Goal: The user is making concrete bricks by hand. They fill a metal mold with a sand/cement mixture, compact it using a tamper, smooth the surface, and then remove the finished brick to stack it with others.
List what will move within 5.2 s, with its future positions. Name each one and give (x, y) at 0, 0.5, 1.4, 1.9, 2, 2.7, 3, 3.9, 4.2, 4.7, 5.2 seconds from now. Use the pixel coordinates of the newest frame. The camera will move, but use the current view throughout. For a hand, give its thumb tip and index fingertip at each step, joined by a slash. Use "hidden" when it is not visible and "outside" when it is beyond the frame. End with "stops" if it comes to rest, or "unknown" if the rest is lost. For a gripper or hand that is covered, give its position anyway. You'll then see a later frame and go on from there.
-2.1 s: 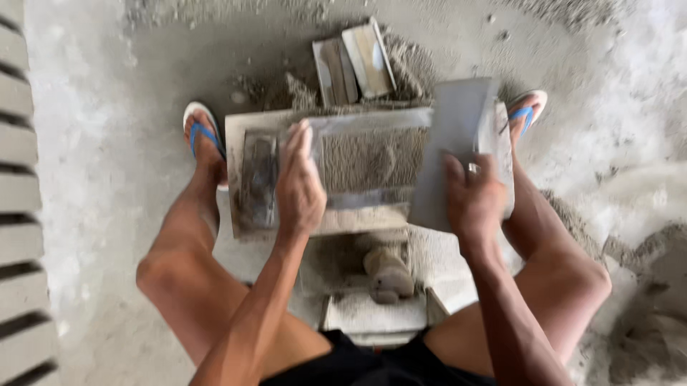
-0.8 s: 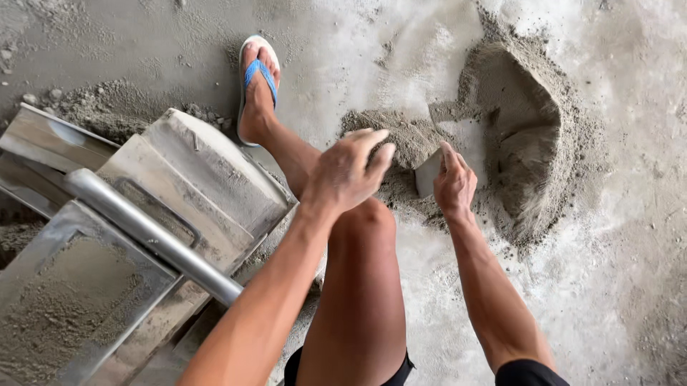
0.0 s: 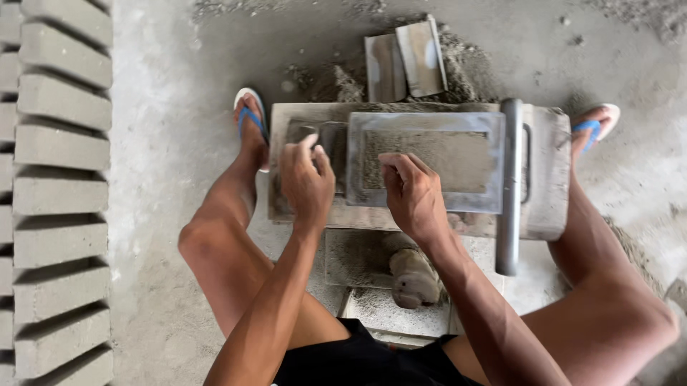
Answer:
metal tamper lid with raised grip: (306, 145) (295, 160) (442, 159) (431, 162) (431, 156) (415, 161) (419, 168) (424, 166) (411, 164) (407, 174) (409, 172)
steel pipe: (510, 187) (510, 187) (514, 189) (524, 216) (538, 195) (473, 181) (470, 170) (448, 216) (441, 210) (438, 215) (434, 208)
flat metal scraper sheet: (585, 306) (533, 292) stops
left hand: (329, 154)/(326, 144) (314, 158)/(285, 156) (458, 186)/(450, 153) (459, 195)/(454, 145) (458, 195)/(453, 144) (398, 209)/(390, 143) (398, 209)/(392, 147) (396, 212)/(391, 149) (391, 208)/(384, 149) (386, 206)/(380, 153) (385, 206)/(381, 154)
right hand: (395, 170)/(388, 170) (421, 181)/(421, 197) (541, 203)/(529, 200) (540, 199)/(538, 184) (544, 175)/(538, 164) (440, 191)/(440, 195) (455, 167)/(446, 189) (439, 189)/(430, 209) (438, 182)/(422, 206) (435, 182)/(422, 207) (435, 196)/(423, 216)

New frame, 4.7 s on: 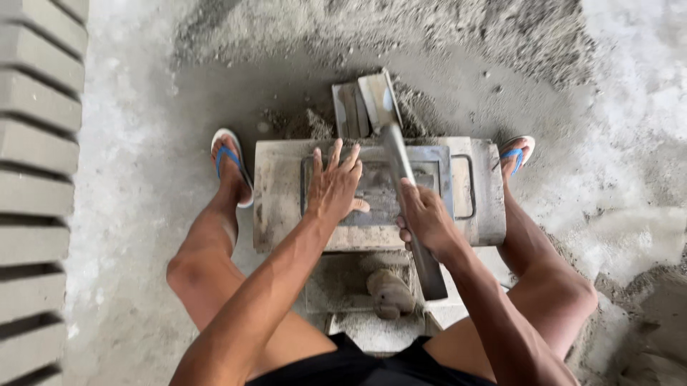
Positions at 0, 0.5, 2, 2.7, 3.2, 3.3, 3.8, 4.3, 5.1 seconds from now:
rectangular metal brick mold with handles: (384, 186) (384, 186) (389, 190) (401, 210) (413, 304) (409, 299) (390, 268) stops
metal tamper lid with raised grip: (382, 186) (383, 184) (414, 305) (414, 305) (414, 305) (414, 305) (414, 305) (424, 305) (304, 206)
steel pipe: (412, 210) (409, 207) (492, 191) stops
left hand: (368, 212)/(359, 168) (367, 212)/(360, 168) (322, 152)/(319, 164) (344, 153)/(338, 171) (323, 265)/(327, 283) (324, 261)/(330, 276) (335, 263)/(335, 265) (444, 335)/(425, 295) (322, 205)/(295, 202)
right hand: (408, 183)/(399, 207) (409, 196)/(400, 215) (473, 171)/(482, 124) (488, 213)/(474, 217) (507, 267)/(490, 272) (498, 269)/(489, 274) (461, 269)/(459, 268) (480, 327)/(479, 294) (352, 226)/(341, 207)

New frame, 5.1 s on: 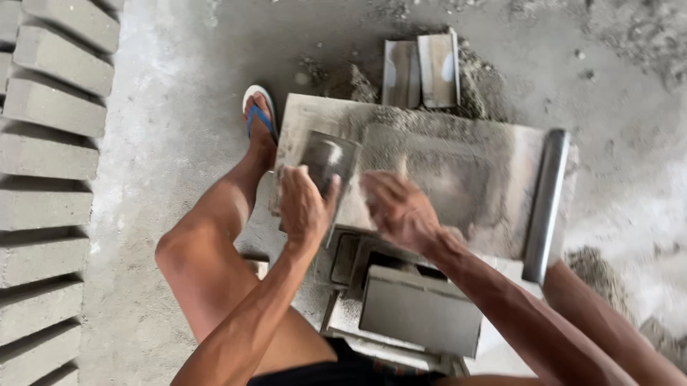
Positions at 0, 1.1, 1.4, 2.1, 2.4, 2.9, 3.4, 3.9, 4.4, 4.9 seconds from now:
metal tamper lid with raised grip: (320, 180) (280, 131) (309, 147) (321, 147) (321, 147) hidden hidden hidden hidden hidden
fresh concrete brick: (421, 313) (421, 313) (421, 313) (423, 304) (426, 287) hidden hidden hidden hidden hidden
left hand: (339, 185)/(309, 176) (298, 126)/(269, 123) (332, 146)/(300, 134) (360, 256)/(379, 270) (348, 238)/(368, 248) outside/(131, 143) unknown
right hand: (369, 216)/(360, 192) (358, 113)/(358, 87) (413, 147)/(415, 116) (482, 301)/(464, 298) (488, 283)/(473, 285) unknown

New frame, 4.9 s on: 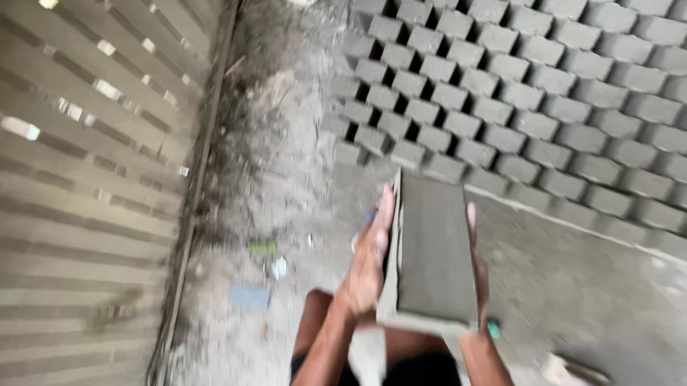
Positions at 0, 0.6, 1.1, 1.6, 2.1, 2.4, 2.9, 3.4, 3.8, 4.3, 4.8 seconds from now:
fresh concrete brick: (429, 252) (375, 164) (382, 162) (380, 160) (380, 160) (380, 160) hidden hidden hidden hidden hidden
dark rectangular base plate: hidden hidden hidden hidden (359, 201) (401, 254) (461, 308) (488, 311) outside outside outside
green scrub brush: (493, 328) (493, 328) (493, 328) (493, 328) (493, 328) (493, 328) (493, 328) (506, 327) outside outside outside
left hand: (384, 232)/(393, 195) (360, 163)/(365, 155) (368, 155)/(375, 160) (367, 171)/(367, 163) (343, 170)/(352, 172) (358, 217)/(367, 218) (452, 305)/(441, 310) (485, 312)/(483, 303) outside outside outside
right hand: (449, 231)/(445, 208) (393, 178)/(382, 177) (403, 173)/(393, 174) (397, 173)/(391, 168) (384, 196)/(382, 195) (427, 259)/(427, 257) (469, 338)/(465, 338) (499, 326)/(500, 330) outside outside outside

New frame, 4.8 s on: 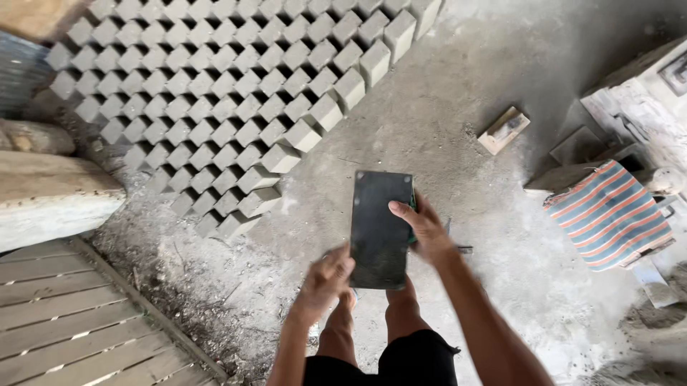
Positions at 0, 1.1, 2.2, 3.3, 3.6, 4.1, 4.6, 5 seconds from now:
dark rectangular base plate: (381, 229) (347, 253) (574, 116) outside outside outside stops
green scrub brush: (413, 214) (342, 242) (660, 142) hidden hidden hidden hidden hidden
left hand: (352, 264)/(356, 244) (334, 276)/(333, 257) (573, 75)/(541, 95) outside outside outside outside outside
right hand: (392, 215)/(393, 197) (372, 232)/(404, 213) outside/(671, 105) outside outside outside outside outside

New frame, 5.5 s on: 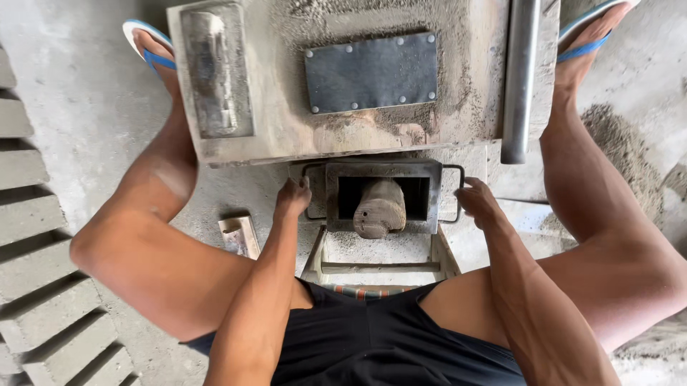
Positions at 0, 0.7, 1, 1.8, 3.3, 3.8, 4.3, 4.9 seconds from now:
rectangular metal brick mold with handles: (382, 196) (369, 100) (371, 55) hidden outside outside hidden hidden
left hand: (305, 191)/(303, 195) (226, 99)/(246, 114) (232, 54)/(250, 72) outside outside outside outside outside
right hand: (459, 204)/(463, 187) (515, 64)/(498, 74) (506, 5)/(495, 24) outside outside outside outside outside

